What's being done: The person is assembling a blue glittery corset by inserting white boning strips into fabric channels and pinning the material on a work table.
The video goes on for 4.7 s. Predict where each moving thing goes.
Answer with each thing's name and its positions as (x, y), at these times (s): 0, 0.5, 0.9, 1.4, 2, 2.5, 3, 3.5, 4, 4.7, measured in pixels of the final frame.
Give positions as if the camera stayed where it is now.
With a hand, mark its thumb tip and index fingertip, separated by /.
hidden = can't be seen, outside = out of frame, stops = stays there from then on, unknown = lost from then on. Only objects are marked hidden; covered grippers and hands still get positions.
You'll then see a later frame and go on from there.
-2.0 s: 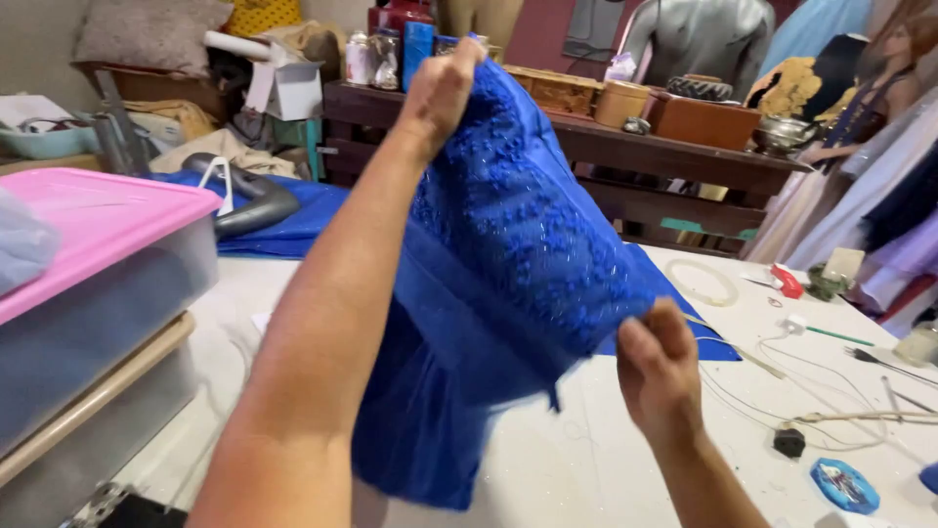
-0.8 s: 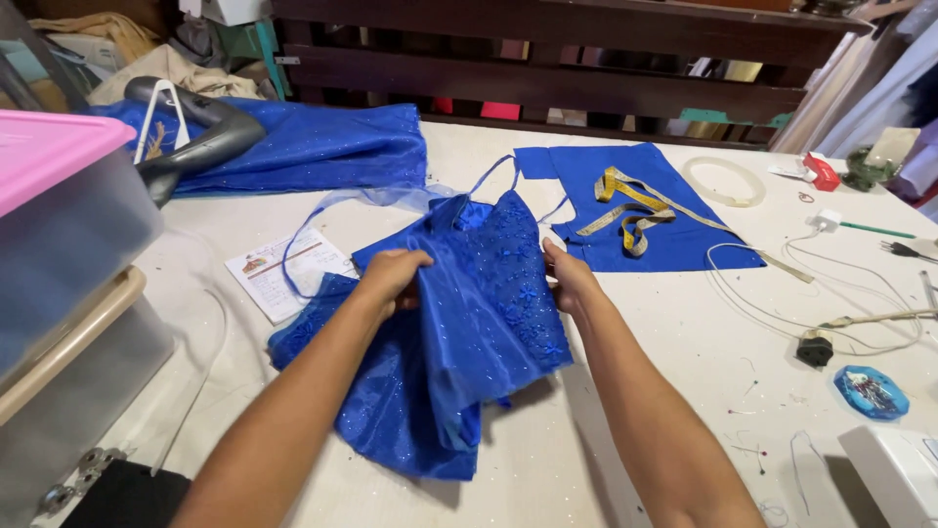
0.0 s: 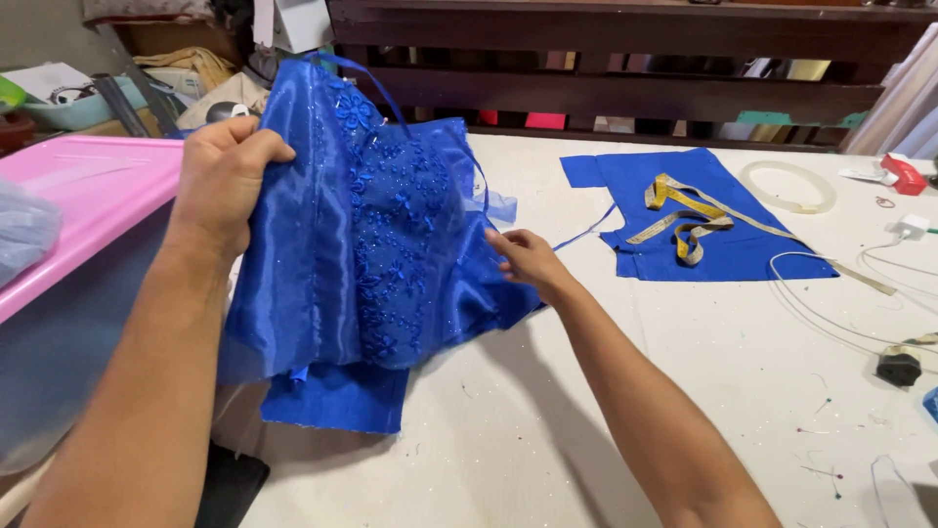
blue glittery corset: (381, 249) (362, 252) (346, 269) (504, 240) (588, 318) (597, 329) (575, 325) (572, 311) (570, 302) (549, 327)
left hand: (289, 150)/(273, 157) (253, 154)/(255, 154) (205, 176)/(193, 191) (392, 203)/(371, 222) (437, 262)/(417, 261) (397, 294)/(385, 284) unknown
right hand: (483, 228)/(500, 238) (477, 260)/(501, 241) (517, 235)/(523, 235) (785, 185)/(799, 188) (820, 290)/(855, 277) (822, 254)/(848, 270) (850, 256)/(875, 277) (818, 293)/(848, 303) (814, 281)/(850, 282) (802, 277)/(832, 280)

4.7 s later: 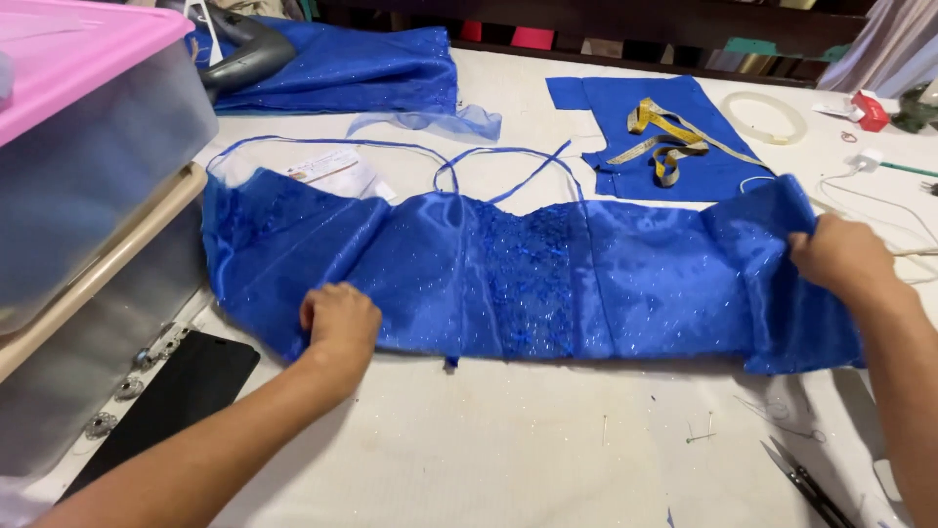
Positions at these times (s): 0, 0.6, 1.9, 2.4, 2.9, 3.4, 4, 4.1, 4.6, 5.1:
blue glittery corset: (528, 283) (529, 261) (529, 261) (529, 261) (529, 261) (529, 261) (529, 261) (529, 261) (534, 255) (540, 252)
white boning strip: hidden hidden hidden hidden (123, 269) (489, 299) (706, 415) (693, 432) (697, 426) (697, 404)
left hand: (347, 312)/(346, 316) (456, 177)/(431, 166) (208, 382)/(153, 379) (200, 311)/(218, 311) (93, 323)/(95, 384) (359, 450)/(372, 467) (554, 374)/(562, 359) (561, 349)/(579, 339) (610, 335)/(616, 327) (609, 324)/(616, 321)
right hand: (794, 236)/(822, 239) (590, 198)/(603, 176) (585, 234)/(574, 232) (486, 373)/(463, 347) (451, 425)/(434, 421) (458, 338)/(427, 324) (719, 448)/(687, 433) (707, 454)/(676, 449) (690, 444)/(698, 404) (696, 430)/(704, 405)

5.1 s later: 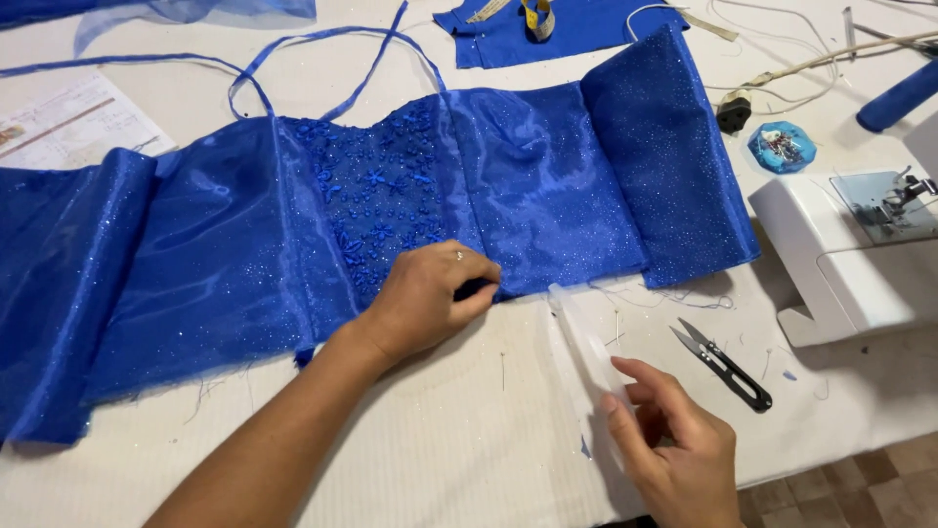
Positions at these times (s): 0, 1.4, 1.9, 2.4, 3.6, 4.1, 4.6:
white boning strip: (607, 378) (582, 375) (585, 360) (584, 354) (639, 310) (674, 328) (705, 294)
left hand: (490, 289)/(499, 279) (483, 271)/(487, 273) (481, 263)/(476, 269) (486, 265)/(481, 264) (498, 248)/(487, 266) (497, 249)/(492, 263) (495, 249)/(494, 262)
right hand: (611, 404)/(617, 368) (576, 396)/(583, 348) (580, 366)/(578, 318) (576, 359)/(575, 310) (603, 296)/(580, 275) (595, 268)/(570, 257) (602, 246)/(577, 238)

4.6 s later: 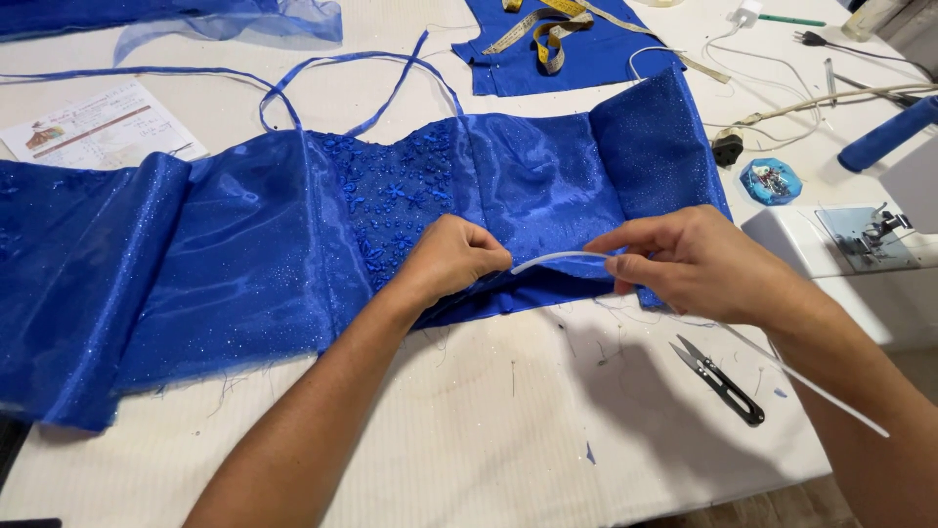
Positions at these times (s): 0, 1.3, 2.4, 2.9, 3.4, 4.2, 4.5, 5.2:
white boning strip: (703, 311) (660, 335) (619, 366) (633, 301) (649, 327) (624, 341) (624, 369) (581, 392)
left hand: (505, 264)/(504, 275) (502, 250)/(505, 259) (514, 247)/(511, 244) (502, 250)/(509, 239) (501, 251)/(509, 248) (509, 255)/(506, 252) (512, 251)/(510, 245) (514, 264)/(507, 263)
right hand: (608, 263)/(584, 255) (566, 300)/(533, 276) (556, 296)/(544, 278) (561, 265)/(548, 254) (558, 267)/(550, 261) (543, 275)/(548, 280) (542, 286)/(542, 284) (532, 321)/(536, 293)

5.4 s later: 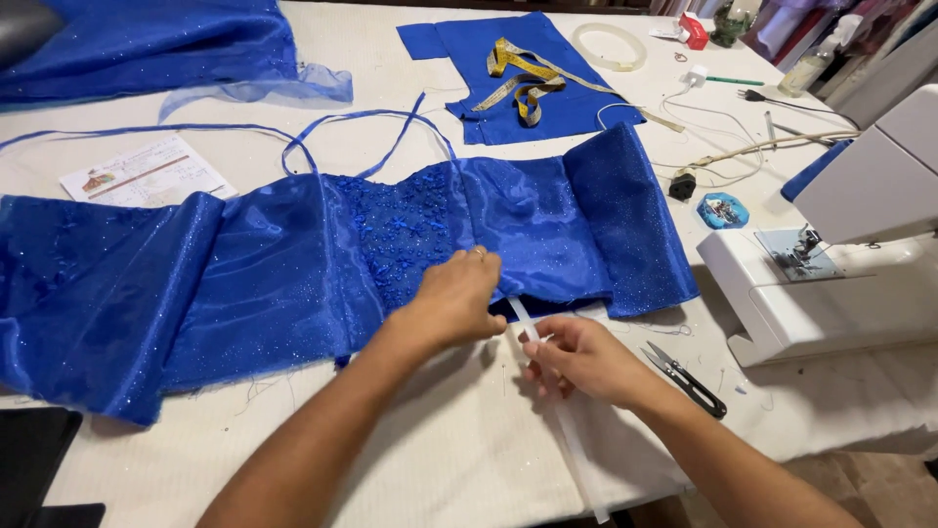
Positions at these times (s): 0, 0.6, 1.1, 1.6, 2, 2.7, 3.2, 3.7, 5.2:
blue glittery corset: (403, 238) (410, 241) (411, 241) (413, 245) (419, 238) (422, 239) (412, 238) (405, 236) (386, 257)
white boning strip: (560, 403) (552, 384) (552, 376) (545, 363) (545, 364) (527, 309) hidden hidden hidden
left hand: (506, 323)/(491, 290) (504, 280)/(501, 285) (506, 279)/(503, 292) (500, 273)/(497, 294) (517, 293)/(507, 299) (520, 295)/(500, 299) (505, 293)/(494, 296) (496, 285)/(486, 292) (434, 194)/(434, 216)
right hand: (529, 351)/(518, 347) (530, 342)/(516, 347) (528, 333)/(516, 351) (532, 342)/(522, 366) (522, 303)/(511, 320) (525, 303)/(515, 320) (517, 306)/(510, 326) (509, 300)/(497, 316) (459, 275)/(484, 315)

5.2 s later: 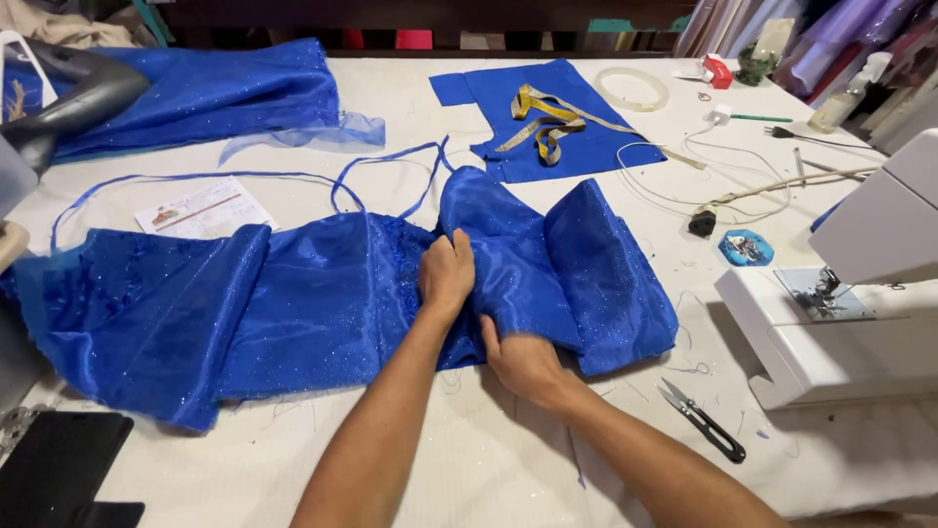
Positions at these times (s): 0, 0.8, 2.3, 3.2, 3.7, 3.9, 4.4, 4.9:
blue glittery corset: (410, 286) (402, 286) (397, 286) (400, 278) (425, 310) (425, 310) (442, 313) (447, 306)
left hand: (457, 228)/(457, 248) (447, 229)/(455, 250) (448, 222)/(457, 247) (438, 219)/(447, 246) (327, 410)/(341, 349) (352, 413)/(375, 381) (362, 365)/(372, 359) (371, 374)/(379, 348)
right hand: (478, 305)/(502, 345) (463, 361)/(486, 358) (443, 327)/(444, 334) (463, 323)/(486, 340) (525, 446)/(539, 430) (414, 446)/(427, 446) (362, 425)/(365, 397) (392, 364)/(388, 378)

